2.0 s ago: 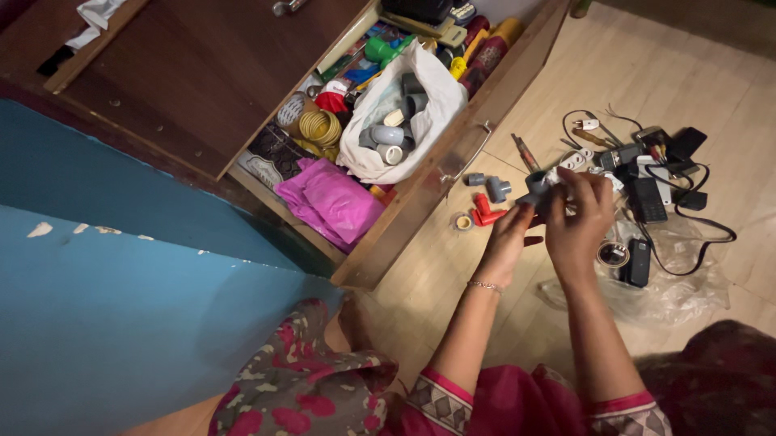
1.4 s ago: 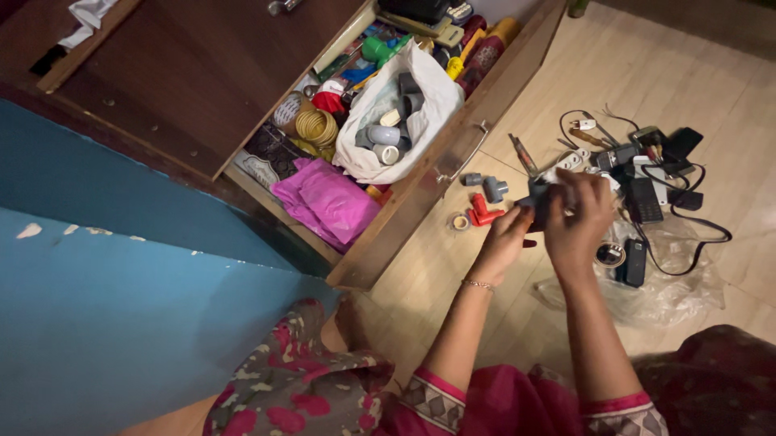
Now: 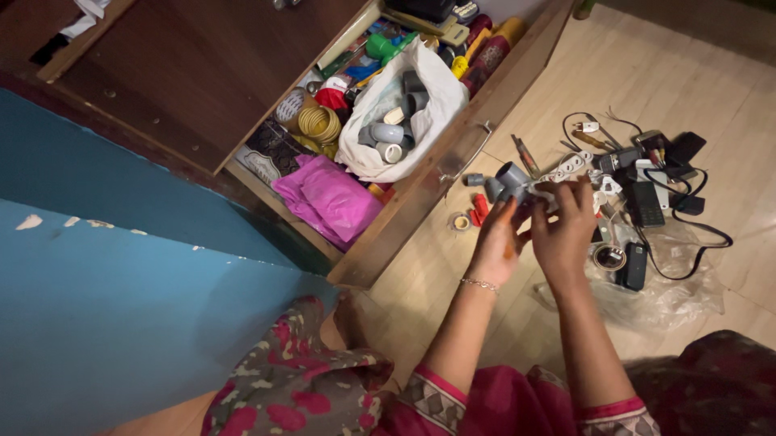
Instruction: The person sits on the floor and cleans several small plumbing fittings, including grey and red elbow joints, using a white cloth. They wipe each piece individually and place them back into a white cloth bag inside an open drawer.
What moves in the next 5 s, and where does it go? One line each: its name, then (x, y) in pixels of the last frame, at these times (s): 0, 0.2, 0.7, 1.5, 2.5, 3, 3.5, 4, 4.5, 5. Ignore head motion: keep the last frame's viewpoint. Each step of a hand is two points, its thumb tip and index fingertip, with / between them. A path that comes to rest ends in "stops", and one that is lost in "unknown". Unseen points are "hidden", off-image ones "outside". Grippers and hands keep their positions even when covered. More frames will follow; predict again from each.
grey T-shaped pipe fitting: (514, 183) (505, 182) (495, 186) (497, 192) (484, 189) (530, 204) (502, 189) (512, 198) (529, 207) (536, 198)
small white wiping cloth: (540, 194) (515, 194) (520, 193) (508, 211) (578, 196) (548, 184) (502, 196) hidden hidden hidden
left hand: (511, 199)/(522, 192) (503, 196)/(511, 193) (506, 198)/(508, 188) (489, 199)/(493, 199) (478, 196)/(488, 195) (530, 222)/(532, 218) (505, 208)/(503, 209) (519, 216)/(525, 211) (528, 218)/(528, 217) (529, 214)/(528, 214)
right hand: (541, 201)/(542, 184) (515, 215)/(515, 198) (524, 204)/(530, 193) (510, 213)/(518, 198) (571, 192)/(569, 194) (552, 194)/(550, 174) (508, 206)/(506, 181) (519, 200)/(517, 185) (547, 194)/(551, 178) (561, 190)/(561, 180)

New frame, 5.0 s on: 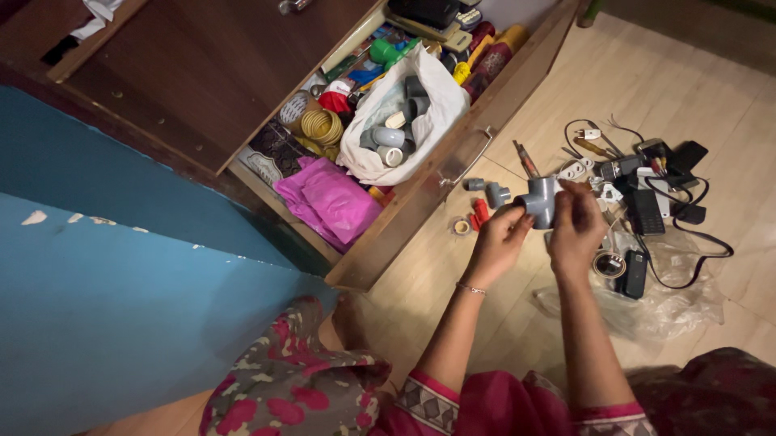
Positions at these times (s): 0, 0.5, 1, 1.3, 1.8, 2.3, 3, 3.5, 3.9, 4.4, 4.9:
grey T-shaped pipe fitting: (538, 201) (518, 192) (518, 198) (531, 200) (513, 198) (497, 210) (504, 205) (483, 201) (493, 200) (482, 199) (515, 212)
small white wiping cloth: hidden hidden hidden hidden hidden hidden (537, 191) (516, 201) (518, 222) hidden hidden
left hand: (532, 217)/(531, 217) (514, 209)/(527, 202) (505, 206)/(514, 193) (516, 209)/(518, 205) (508, 208)/(513, 208) (511, 219)/(509, 206) (487, 202)/(513, 204) (471, 200)/(485, 200) (486, 196)/(493, 198) (471, 203)/(488, 208) (527, 222)/(525, 204)
right hand: (564, 193)/(564, 183) (527, 203)/(534, 177) (529, 204)/(517, 208) (534, 202)/(539, 218) (517, 211)/(527, 183) (513, 208)/(508, 189) (542, 200)/(542, 188) (499, 218)/(505, 196) (505, 234)/(498, 205) (495, 231)/(491, 211) (528, 206)/(527, 189)

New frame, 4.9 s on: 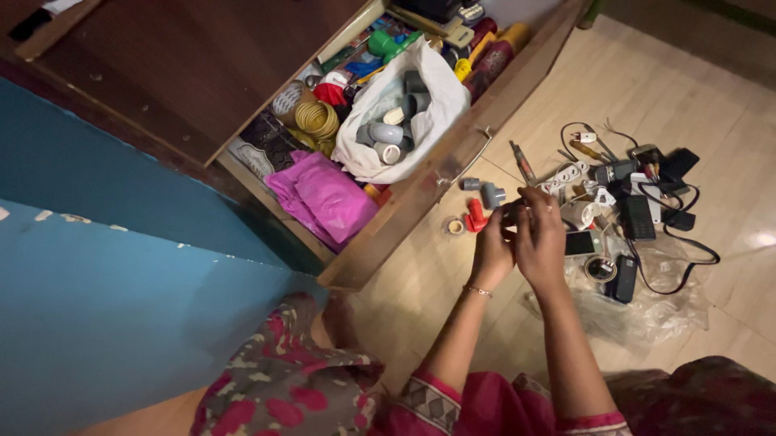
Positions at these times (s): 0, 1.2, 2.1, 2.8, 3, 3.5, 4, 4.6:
grey T-shaped pipe fitting: (510, 214) (450, 179) (393, 95) stops
short grey pipe coupling: hidden (496, 228) (496, 228) (496, 228) (496, 228) (494, 236) (519, 226) (538, 202)
left hand: (522, 225)/(521, 206) (448, 183)/(450, 184) (396, 128)/(396, 119) (416, 113)/(409, 120) (408, 126)/(408, 101) (401, 127)/(402, 109) (392, 121)/(385, 102) (448, 141)/(445, 123)
right hand: (525, 209)/(524, 192) (538, 200)/(533, 186) (563, 201)/(556, 195) (557, 214)/(552, 212) (516, 231)/(525, 228) (493, 244)/(492, 238) (520, 230)/(515, 231) (546, 210)/(540, 212)

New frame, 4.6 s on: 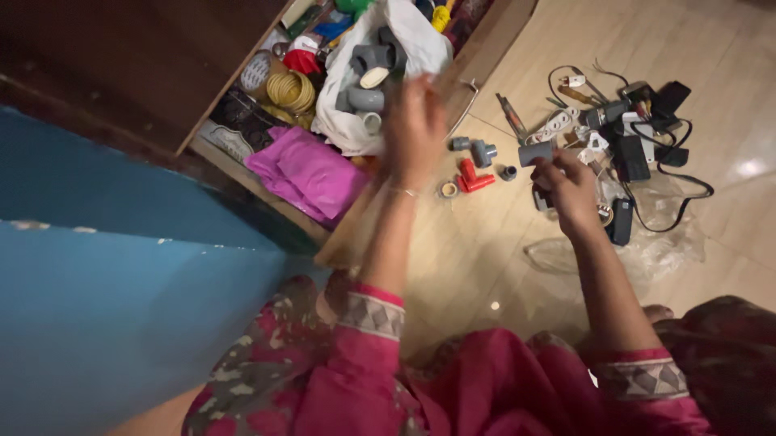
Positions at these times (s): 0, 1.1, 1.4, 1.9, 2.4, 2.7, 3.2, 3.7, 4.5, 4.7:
small white wiping cloth: hidden (546, 151) (534, 141) (518, 133) (509, 151) (510, 148) (513, 168) (512, 165) (512, 159) (512, 158)
short grey pipe coupling: (535, 154) (521, 158) (510, 148) (496, 134) (493, 155) (496, 157) (499, 166) (497, 161) (495, 156) (484, 160)
left hand: (434, 95)/(430, 75) (526, 165)/(522, 142) (501, 141)/(511, 132) (476, 122)/(500, 126) (478, 140)/(495, 155) (482, 142)/(497, 163) (489, 146)/(494, 161) (485, 145)/(488, 153) (487, 160)/(473, 129) (466, 149)/(460, 124)
right hand: (543, 161)/(537, 165) (542, 157)/(546, 139) (530, 154)/(538, 137) (511, 153)/(517, 127) (489, 180)/(497, 161) (489, 175)/(498, 156) (487, 177)/(504, 165) (487, 174)/(509, 165) (489, 173)/(482, 156) (486, 177)/(485, 162)

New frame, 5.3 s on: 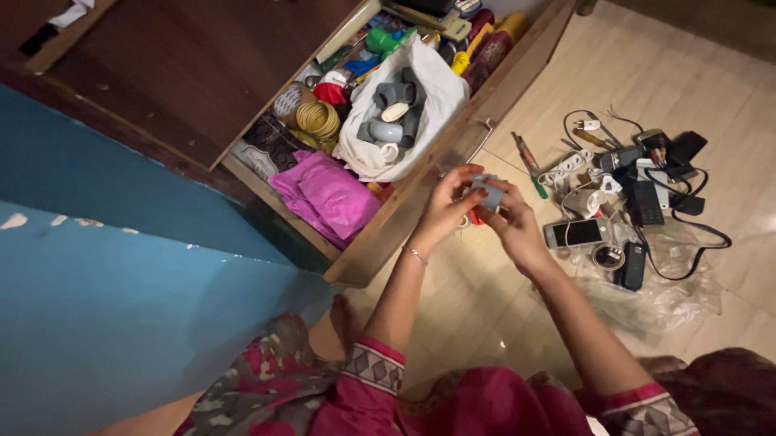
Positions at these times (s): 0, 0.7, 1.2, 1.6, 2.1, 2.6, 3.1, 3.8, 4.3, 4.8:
small white wiping cloth: (520, 198) (520, 203) (512, 182) (514, 176) (519, 183) (515, 180) (519, 182) (521, 184) (504, 188) (492, 194)
short grey pipe coupling: (486, 195) (484, 208) (503, 188) (505, 187) (504, 180) (500, 191) (516, 200) (521, 198) (495, 194) (489, 198)
left hand: (483, 194)/(481, 170) (478, 226)/(494, 178) (506, 196)/(510, 192) (505, 198)/(510, 192) (507, 195)/(508, 187) (498, 200)/(501, 185) (511, 210)/(510, 199) (510, 212)/(510, 196) (503, 215)/(502, 198) (497, 213)/(495, 202)
right hand: (484, 214)/(478, 197) (520, 206)/(520, 195) (522, 193)/(520, 172) (520, 189)/(515, 163) (523, 196)/(526, 172) (507, 201)/(504, 178) (525, 182)/(521, 178) (534, 181)/(518, 186) (511, 193)/(508, 179) (498, 201)/(498, 182)

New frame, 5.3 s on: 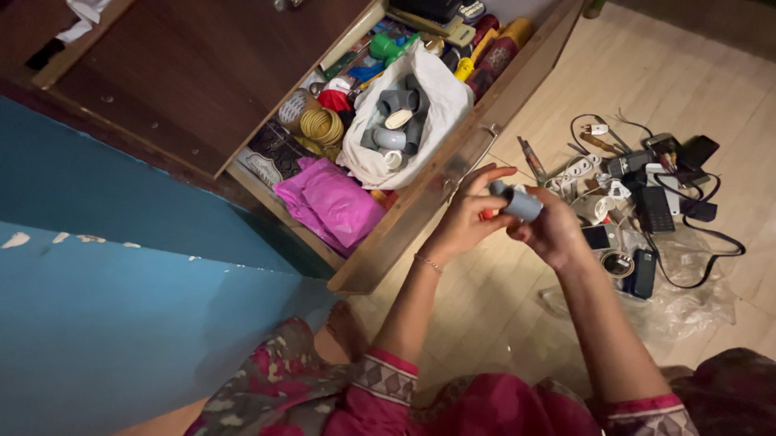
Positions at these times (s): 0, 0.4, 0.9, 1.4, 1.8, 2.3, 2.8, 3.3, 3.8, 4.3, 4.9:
small white wiping cloth: (521, 190) (522, 206) (560, 178) (570, 187) (547, 198) (456, 104) (470, 85) (526, 84) (457, 148) hidden hidden
short grey pipe coupling: (523, 205) (511, 192) (403, 113) (413, 121) (415, 121) (409, 122) (404, 122) hidden hidden hidden hidden
white cloth bag: (405, 116) (405, 116) (405, 116) (405, 116) (405, 116) (400, 111) (414, 115) (429, 110) (429, 113) (405, 110) (398, 111)
left hand: (513, 222)/(506, 216) (511, 214)/(510, 195) (414, 124)/(399, 123) (407, 153)/(408, 134) (413, 142)/(413, 129) (437, 152)/(437, 142) (365, 139)/(335, 125) (357, 130)/(361, 122) (359, 137)/(366, 119) (348, 122)/(346, 116) (367, 126)/(358, 114)
right hand: (531, 188)/(513, 197) (528, 188)/(513, 183) (562, 177)/(558, 169) (575, 188)/(576, 182) (552, 197)/(552, 181) (458, 110)/(456, 91) (471, 87)/(463, 70) (533, 73)/(532, 64) (461, 161)/(448, 135) (595, 226)/(593, 223) (534, 281)/(534, 274)

